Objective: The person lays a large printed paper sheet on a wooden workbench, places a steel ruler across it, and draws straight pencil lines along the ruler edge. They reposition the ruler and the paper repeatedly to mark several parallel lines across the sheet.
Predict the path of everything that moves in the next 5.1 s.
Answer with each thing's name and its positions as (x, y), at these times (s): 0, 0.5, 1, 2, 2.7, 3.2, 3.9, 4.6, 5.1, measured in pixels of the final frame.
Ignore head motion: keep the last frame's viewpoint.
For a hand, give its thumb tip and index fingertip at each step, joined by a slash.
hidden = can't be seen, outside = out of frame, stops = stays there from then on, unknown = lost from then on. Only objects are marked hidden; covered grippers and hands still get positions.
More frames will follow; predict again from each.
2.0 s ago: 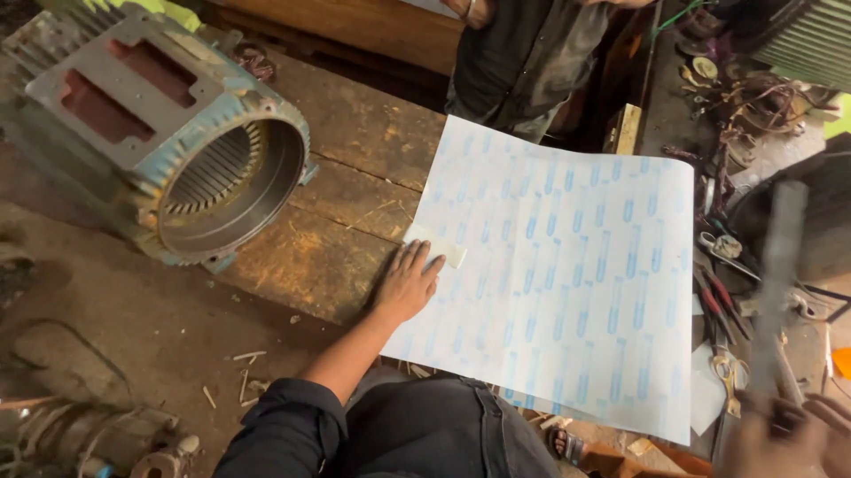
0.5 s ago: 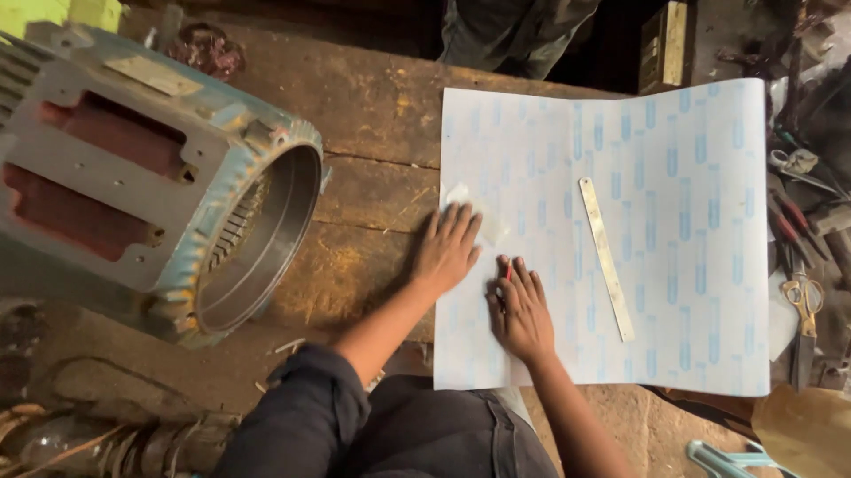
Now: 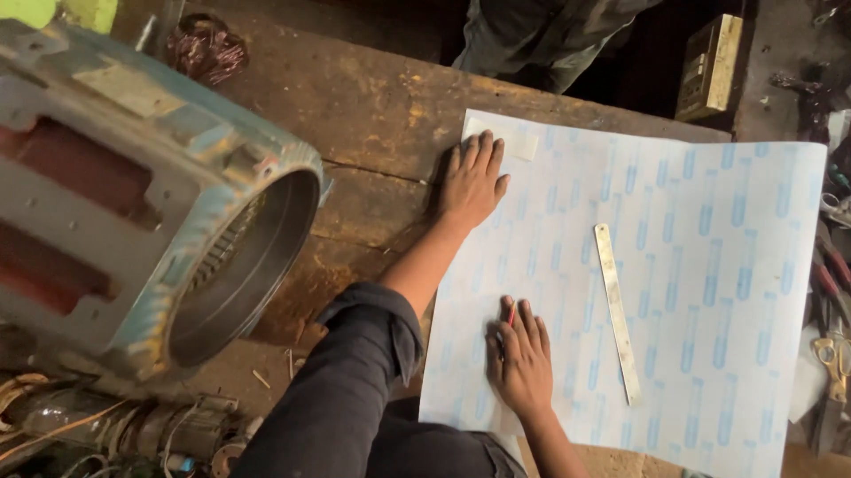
short red pencil: (511, 315) (507, 323) (504, 326) (552, 149) (542, 225) (529, 303) (530, 301) (530, 301) (534, 256)
small white paper template strip: (503, 138) (507, 134) (505, 136) (503, 135) (498, 144) (486, 242) (487, 224) stops
left hand: (513, 174)/(503, 134) (508, 176)/(501, 136) (506, 178)/(500, 138) (517, 185)/(532, 137) (511, 189)/(526, 140) (486, 285)/(484, 245) (487, 258)/(487, 224) (483, 259)/(487, 227) (492, 251)/(514, 217)
right hand: (494, 339)/(498, 325) (490, 344)/(494, 329) (487, 344)/(491, 330) (561, 151)/(557, 145) (543, 229)/(542, 221) (533, 315)/(529, 300) (533, 311)/(531, 296) (533, 310)/(530, 296) (540, 258)/(538, 246)

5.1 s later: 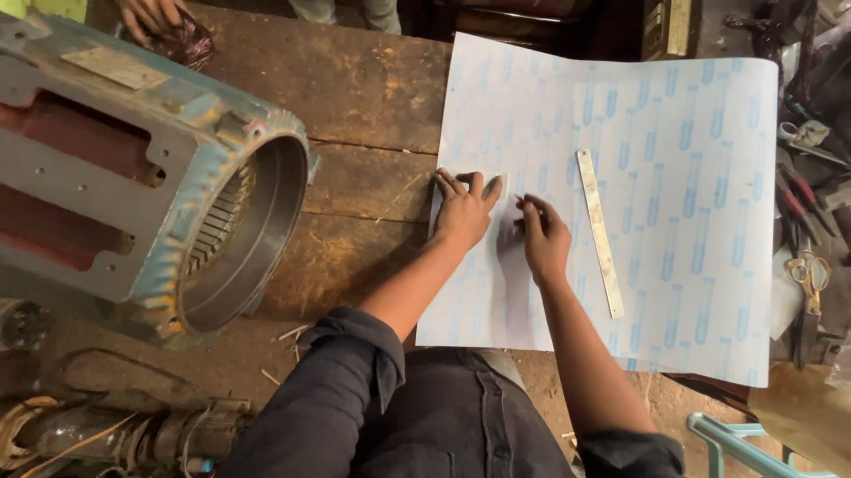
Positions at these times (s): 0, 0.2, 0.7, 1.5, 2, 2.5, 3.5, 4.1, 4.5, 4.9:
steel ruler: (600, 232) (600, 232) (600, 232) (600, 232) (600, 232) (600, 232) (600, 232) (600, 232) (601, 220) (497, 257)
short red pencil: (523, 202) (522, 187) (516, 217) (525, 254) (523, 253) (522, 255) (509, 289) (528, 279) (604, 253) (501, 294)
small white paper template strip: (475, 183) (475, 182) (475, 184) (462, 281) (461, 275) (462, 278) (461, 278) (404, 246) (398, 252) (398, 252)
left hand: (482, 207)/(499, 170) (480, 206)/(504, 170) (480, 208)/(502, 174) (461, 319)/(461, 283) (463, 313)/(458, 273) (465, 313)/(458, 273) (468, 304)/(492, 266) (425, 258)/(416, 220) (466, 278)/(474, 242) (493, 255)/(499, 215)
right hand: (528, 202)/(525, 193) (523, 185)/(521, 175) (519, 207)/(518, 203) (532, 263)/(527, 250) (533, 263)/(528, 251) (530, 264)/(525, 251) (507, 291)/(507, 282) (532, 288)/(529, 271) (585, 264)/(590, 257) (484, 324)/(497, 305)

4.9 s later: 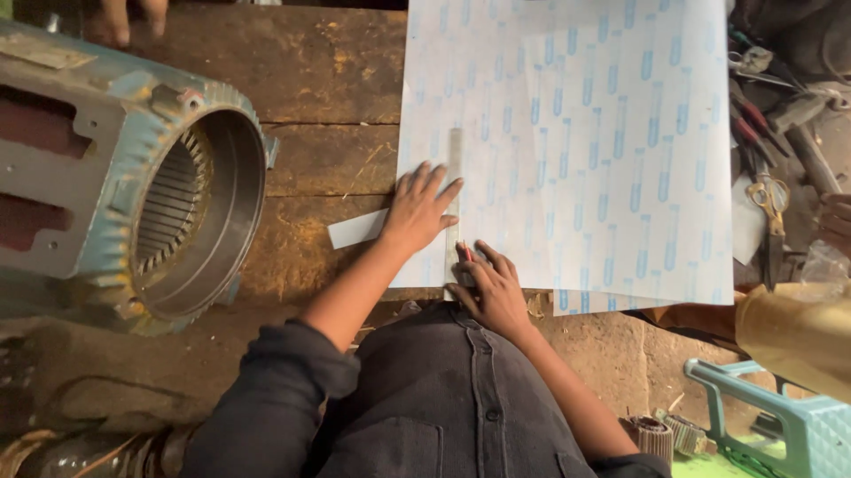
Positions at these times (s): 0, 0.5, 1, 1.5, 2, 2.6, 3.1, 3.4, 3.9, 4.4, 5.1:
steel ruler: (452, 212) (459, 197) stops
short red pencil: (468, 255) (498, 240) (499, 238) (499, 236) (499, 235) (498, 235) (497, 234) (497, 235) (504, 248) (476, 263) (485, 155)
left hand: (458, 219)/(459, 180) (464, 210)/(460, 150) (458, 225)/(461, 148) (448, 243)/(460, 149) (448, 243)/(460, 149) (449, 243)/(461, 148) (448, 243)/(460, 149) (448, 243)/(461, 149) (451, 245)/(462, 150) (451, 248)/(462, 150) (448, 251)/(463, 153)
right hand: (455, 287)/(466, 266) (464, 280)/(487, 254) (469, 279)/(491, 248) (465, 281)/(489, 249) (463, 282)/(489, 249) (464, 282)/(489, 248) (464, 282)/(488, 248) (463, 282)/(489, 246) (505, 256)/(501, 249) (477, 275)/(475, 261) (478, 156)/(476, 139)

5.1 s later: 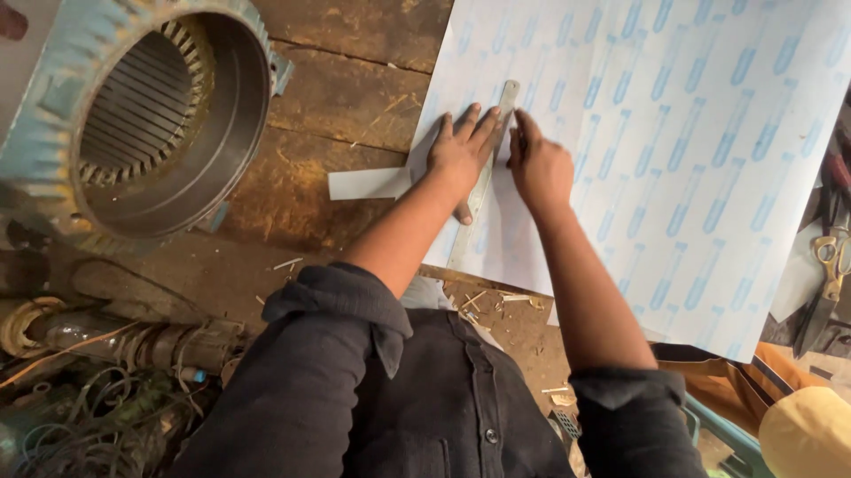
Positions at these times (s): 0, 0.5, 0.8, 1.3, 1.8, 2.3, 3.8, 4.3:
steel ruler: (484, 173) (483, 175) (482, 181) (485, 93) stops
short red pencil: (520, 130) (522, 146) (524, 157) (494, 209) (485, 207) (477, 202) (474, 200) (496, 176)
left hand: (455, 227)/(497, 123) (460, 225)/(494, 125) (466, 219)/(490, 127) (472, 136)/(486, 37) stops
right hand: (512, 130)/(515, 110) (538, 161)/(544, 142) (508, 181)/(515, 156) (482, 236)/(483, 211) (475, 234)/(474, 207) (468, 228)/(465, 201) (466, 228)/(465, 203) (491, 191)/(500, 169)

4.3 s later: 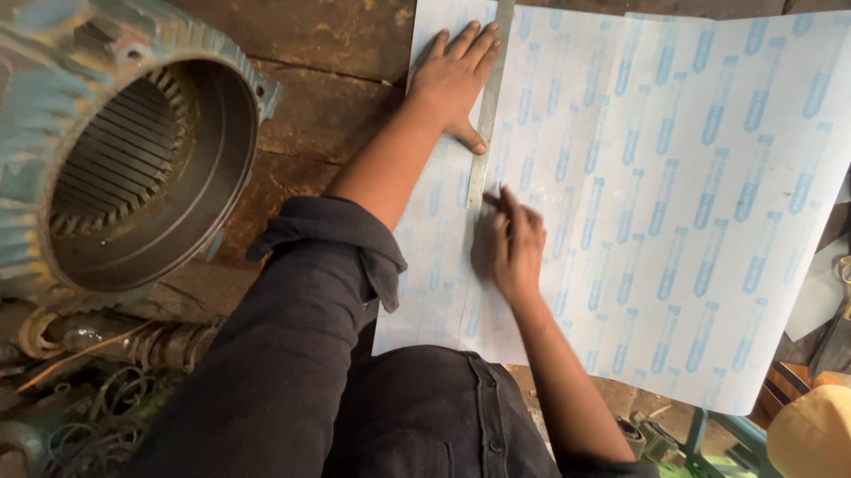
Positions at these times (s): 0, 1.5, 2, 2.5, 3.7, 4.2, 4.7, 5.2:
steel ruler: (489, 104) (434, 42) outside stops
short red pencil: (503, 197) (537, 222) (527, 215) (472, 220) (473, 222) (571, 45) (556, 35) (542, 198)
small white paper template strip: (377, 280) (377, 280) (346, 353) (477, 189) outside outside outside (477, 73)
left hand: (474, 153)/(494, 38) (422, 106)/(427, 61) (342, 278)/(357, 255) (477, 160)/(484, 139) (509, 72)/(497, 30) (520, 81)/(538, 28) (523, 84)/(544, 21) (476, 156)/(494, 113)
right hand: (497, 214)/(506, 187) (533, 247)/(542, 218) (515, 244)/(524, 212) (463, 252)/(469, 220) (464, 249)/(468, 218) (582, 49)/(571, 38) (566, 26)/(558, 24) (552, 203)/(543, 192)

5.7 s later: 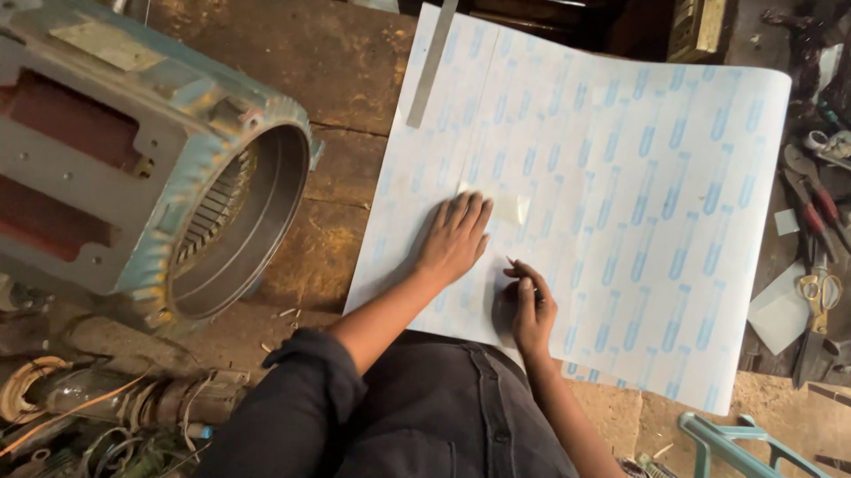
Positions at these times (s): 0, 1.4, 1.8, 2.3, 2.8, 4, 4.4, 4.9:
short red pencil: (515, 266) (545, 200) (544, 194) (550, 188) (533, 300) (542, 266) (539, 271) (520, 310)
small white paper template strip: (495, 204) (500, 181) (502, 181) (505, 177) (481, 281) (472, 292) stops
left hand: (487, 237)/(486, 200) (504, 199)/(531, 172) (504, 196)/(534, 170) (504, 195)/(534, 170) (479, 325)/(488, 282) (476, 325)/(479, 289) (491, 326)/(479, 292) (484, 325)/(503, 290)
right hand: (526, 278)/(518, 262) (551, 205)/(549, 194) (549, 194)/(545, 186) (552, 184)/(548, 177) (534, 304)/(532, 287) (548, 272)/(543, 257) (547, 277)/(542, 262) (525, 316)/(522, 304)

